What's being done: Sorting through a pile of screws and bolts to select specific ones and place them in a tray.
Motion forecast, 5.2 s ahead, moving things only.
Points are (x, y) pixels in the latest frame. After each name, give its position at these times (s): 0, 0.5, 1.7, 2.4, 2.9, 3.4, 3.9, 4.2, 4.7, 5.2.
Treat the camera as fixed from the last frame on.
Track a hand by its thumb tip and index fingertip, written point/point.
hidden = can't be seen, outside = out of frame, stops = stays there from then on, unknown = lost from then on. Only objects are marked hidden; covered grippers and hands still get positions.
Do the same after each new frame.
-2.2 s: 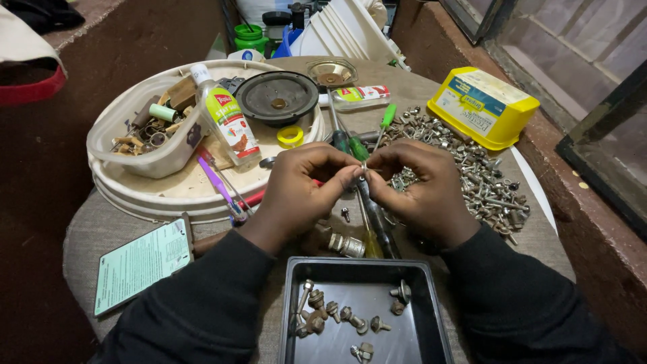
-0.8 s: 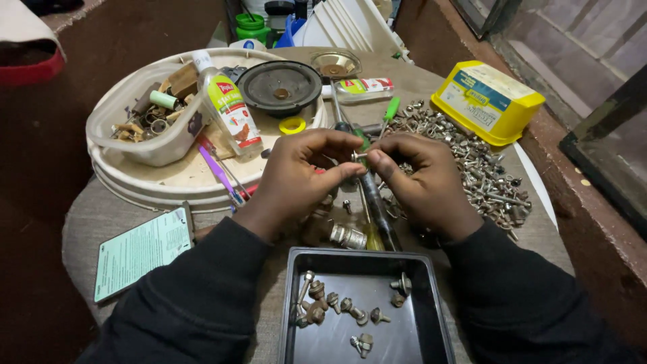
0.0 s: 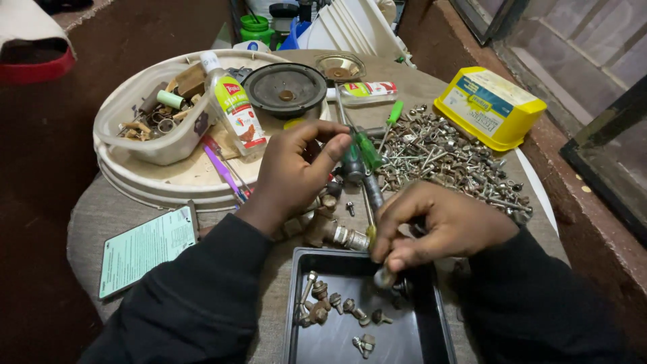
short silver screw with washer: (384, 277) (351, 325) stops
left hand: (347, 138)/(348, 129) (344, 176)/(348, 171) (360, 166)/(358, 162) (364, 168)/(357, 169) (371, 182)/(358, 185) (368, 180)/(360, 181) (366, 175)/(367, 173) (367, 176)/(368, 174) (367, 195)/(364, 189) (368, 198)/(366, 190)
right hand: (381, 266)/(374, 259) (428, 145)/(429, 133) (404, 164)/(394, 147) (417, 151)/(399, 142) (437, 131)/(436, 125) (428, 146)/(426, 137) (418, 146)/(414, 137) (412, 168)/(417, 160) (400, 185)/(409, 170) (406, 187)/(409, 173)

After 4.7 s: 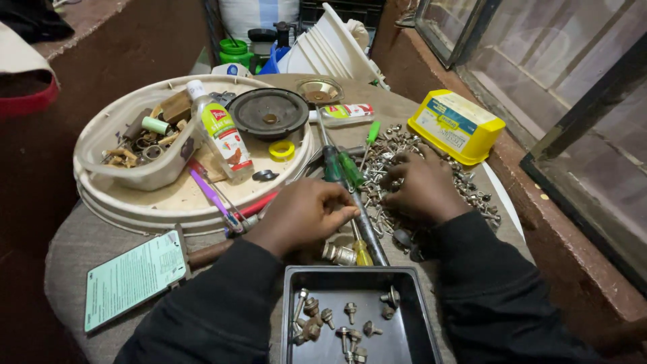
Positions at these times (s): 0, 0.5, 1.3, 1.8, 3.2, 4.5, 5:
long silver bolt: hidden hidden hidden hidden (351, 174) (351, 188) (362, 187)
left hand: (353, 213)/(350, 206) (354, 215)/(351, 208) (353, 210)/(353, 203) (353, 210)/(353, 203) (349, 169)/(353, 163) (351, 190)/(351, 181) (361, 193)/(367, 175)
right hand: (381, 200)/(389, 187) (388, 202)/(389, 189) (407, 172)/(401, 168) (388, 182)/(388, 176) (358, 185)/(360, 173) (396, 200)/(394, 192) (402, 196)/(397, 189)

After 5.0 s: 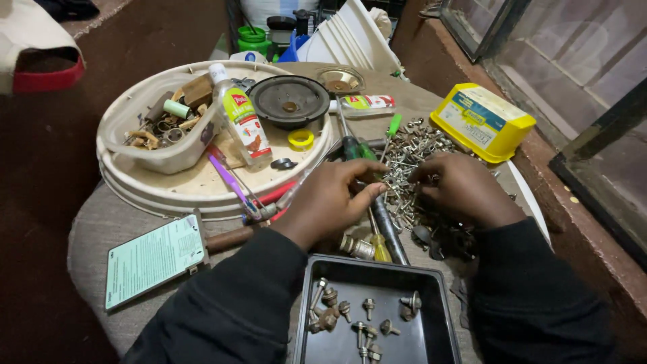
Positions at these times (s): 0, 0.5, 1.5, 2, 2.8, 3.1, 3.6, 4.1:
long silver bolt: (383, 180) (376, 175) (381, 169) (372, 178) (375, 188) (379, 191) (379, 195) (389, 194)
flat silver washer: hidden hidden hidden hidden (459, 166) (448, 162) (447, 158) (454, 146)
left hand: (381, 186)/(389, 168) (373, 178)/(375, 169) (378, 172)/(384, 162) (372, 177)/(373, 169) (371, 194)/(378, 184) (376, 198)/(379, 186) (378, 203)/(380, 193) (396, 208)/(401, 183)
right hand: (421, 191)/(416, 184) (407, 218)/(400, 210) (402, 171)/(393, 159) (462, 167)/(463, 160) (460, 163)/(458, 164) (453, 162)/(454, 154) (444, 169)/(444, 145) (450, 150)/(453, 139)

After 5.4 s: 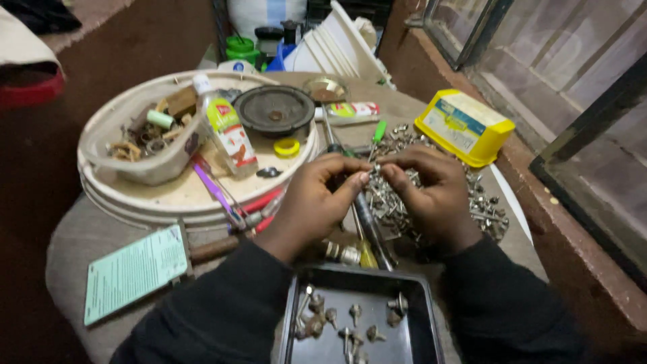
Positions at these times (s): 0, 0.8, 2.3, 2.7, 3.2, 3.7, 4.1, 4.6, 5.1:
long silver bolt: (371, 170) (366, 183) (363, 179) (366, 178) (367, 183) (363, 213) (371, 338) stops
flat silver washer: hidden hidden hidden hidden hidden hidden hidden (449, 147) (435, 154)
left hand: (366, 176)/(373, 167) (363, 189)/(368, 180) (361, 180)/(361, 171) (360, 176)/(356, 179) (359, 188)/(361, 180) (360, 218)/(355, 216) (388, 247)/(384, 240) (365, 209)/(362, 208) (365, 210)/(364, 206)
right hand: (383, 164)/(377, 164) (373, 177)/(371, 189) (370, 175)/(368, 167) (373, 177)/(367, 183) (366, 185)/(362, 177) (371, 205)/(369, 201) (401, 158)/(399, 157) (445, 149)/(461, 136) (441, 153)/(445, 143)

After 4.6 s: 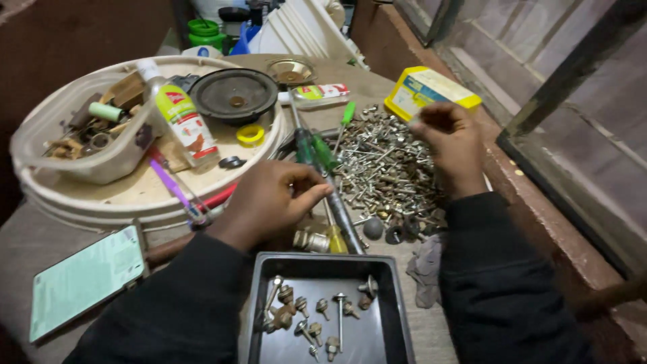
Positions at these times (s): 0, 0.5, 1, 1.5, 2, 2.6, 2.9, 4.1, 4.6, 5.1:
flat silver washer: (414, 123) (403, 132) (402, 132) hidden hidden hidden hidden hidden hidden hidden
metal ring washer: hidden hidden hidden hidden hidden hidden (330, 168) (306, 156) (302, 143) (297, 135)
left hand: (329, 191)/(326, 190) (328, 192)/(328, 188) (328, 193)/(328, 191) (327, 192)/(327, 191) (325, 194)/(325, 191) (324, 191)/(325, 186) (322, 178)/(327, 156) (303, 156)/(308, 158) (295, 145)/(308, 135) (292, 135)/(296, 135)
right hand: (411, 126)/(426, 111) (408, 130)/(411, 120) (407, 132)/(407, 120) (372, 154)/(371, 144) (347, 174)/(350, 161) (345, 163)/(352, 155) (333, 173)/(336, 161) (336, 183)/(332, 172) (322, 197)/(318, 189) (322, 198)/(317, 189)

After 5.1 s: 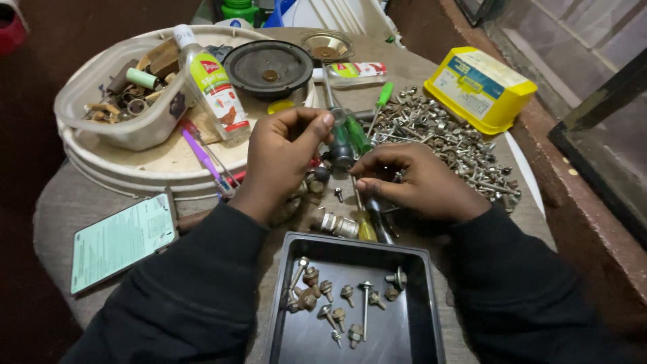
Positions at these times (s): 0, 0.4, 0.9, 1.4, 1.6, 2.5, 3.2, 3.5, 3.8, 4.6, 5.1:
metal ring washer: (335, 116) (336, 125) (347, 137) (351, 142) (351, 142) (354, 148) (356, 150) (356, 151) (355, 146) stops
left hand: (329, 116)/(333, 116) (331, 126)/(335, 125) (341, 134)/(344, 133) (343, 140)/(347, 135) (343, 140)/(346, 136) (347, 143)/(350, 140) (349, 147)/(352, 142) (348, 149)/(351, 145) (347, 143)/(350, 137) stops
right hand: (356, 185)/(351, 176) (362, 178)/(357, 167) (394, 165)/(392, 153) (410, 163)/(410, 157) (420, 155)/(421, 157) (472, 106)/(473, 102) (515, 98)/(517, 94) (534, 99)/(541, 93) (533, 99)/(537, 94) (521, 103)/(524, 99) (472, 113)/(474, 104)

